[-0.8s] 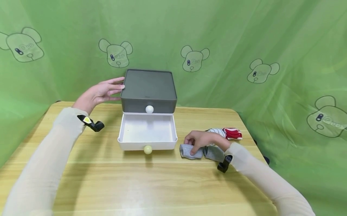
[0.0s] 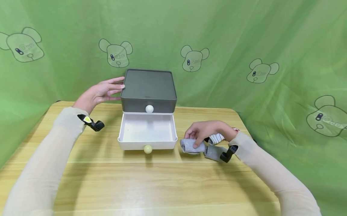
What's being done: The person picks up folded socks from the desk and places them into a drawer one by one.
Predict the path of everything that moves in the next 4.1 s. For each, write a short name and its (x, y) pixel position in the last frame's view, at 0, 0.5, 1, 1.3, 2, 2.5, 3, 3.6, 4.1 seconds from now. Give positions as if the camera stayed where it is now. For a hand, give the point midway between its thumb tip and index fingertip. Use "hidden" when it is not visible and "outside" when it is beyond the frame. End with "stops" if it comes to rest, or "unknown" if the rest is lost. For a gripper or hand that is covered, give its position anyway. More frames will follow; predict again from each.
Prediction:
folded gray sock: (192, 146) (193, 140) (171, 128) (156, 126) (138, 126) (135, 129) stops
right hand: (199, 144) (198, 138) (177, 128) (163, 125) (144, 123) (142, 126) (143, 129) (142, 125) (154, 120)

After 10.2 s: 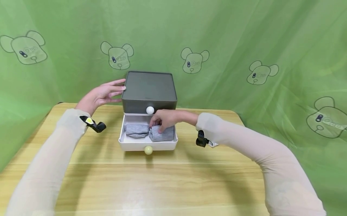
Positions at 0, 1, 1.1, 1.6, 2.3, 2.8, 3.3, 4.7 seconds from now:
folded gray sock: (137, 131) (137, 131) (137, 131) (137, 131) (137, 131) (137, 126) (138, 122) hidden
folded gray sock: (162, 134) (162, 133) (162, 133) (162, 133) (162, 133) (161, 128) (162, 123) hidden
white drawer with yellow knob: (149, 135) (149, 135) (149, 135) (149, 135) (148, 134) (148, 131) (149, 127) (149, 120)
right hand: (164, 130) (155, 131) (153, 139) (154, 167) (152, 153) (153, 148) (153, 142) (153, 126)

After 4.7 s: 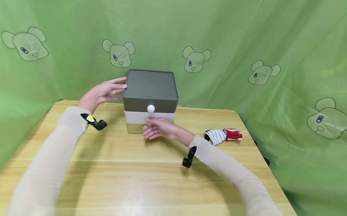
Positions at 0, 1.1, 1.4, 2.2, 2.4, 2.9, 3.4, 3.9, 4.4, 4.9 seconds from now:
yellow drawer with gray knob: (147, 128) (147, 128) (147, 128) (147, 128) (149, 128) (149, 128) (149, 129) (149, 134) (148, 138) (148, 142)
right hand: (154, 125) (154, 126) (158, 130) (159, 131) (157, 132) (156, 132) (156, 133) (155, 140) (155, 149) (155, 156)

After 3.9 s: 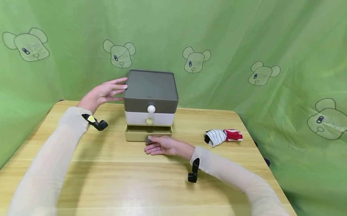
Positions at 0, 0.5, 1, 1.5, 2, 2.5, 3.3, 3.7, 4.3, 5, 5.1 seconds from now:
yellow drawer with gray knob: (149, 134) (148, 138) (148, 142) stops
white sock with black stripes: (215, 137) (215, 137) (215, 137) (215, 137) (215, 137) (215, 137) (215, 137) (215, 138) (214, 139) (208, 137) (205, 135)
right hand: (156, 140) (156, 149) (156, 156) (156, 161) (156, 165) (164, 152) (216, 131) (219, 136) (216, 137) (210, 132) (208, 130)

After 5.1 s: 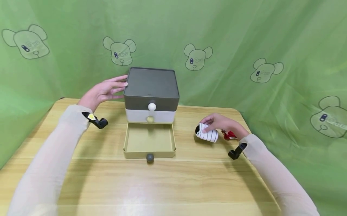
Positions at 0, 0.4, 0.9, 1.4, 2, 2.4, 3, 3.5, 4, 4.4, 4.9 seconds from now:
white sock with black stripes: (207, 133) (196, 128) (172, 127) (148, 133) (141, 139) (139, 141) (138, 143) stops
right hand: (209, 128) (200, 122) (175, 121) (150, 128) (143, 134) (142, 136) (142, 138) (142, 140) (142, 139) (145, 136) (162, 128)

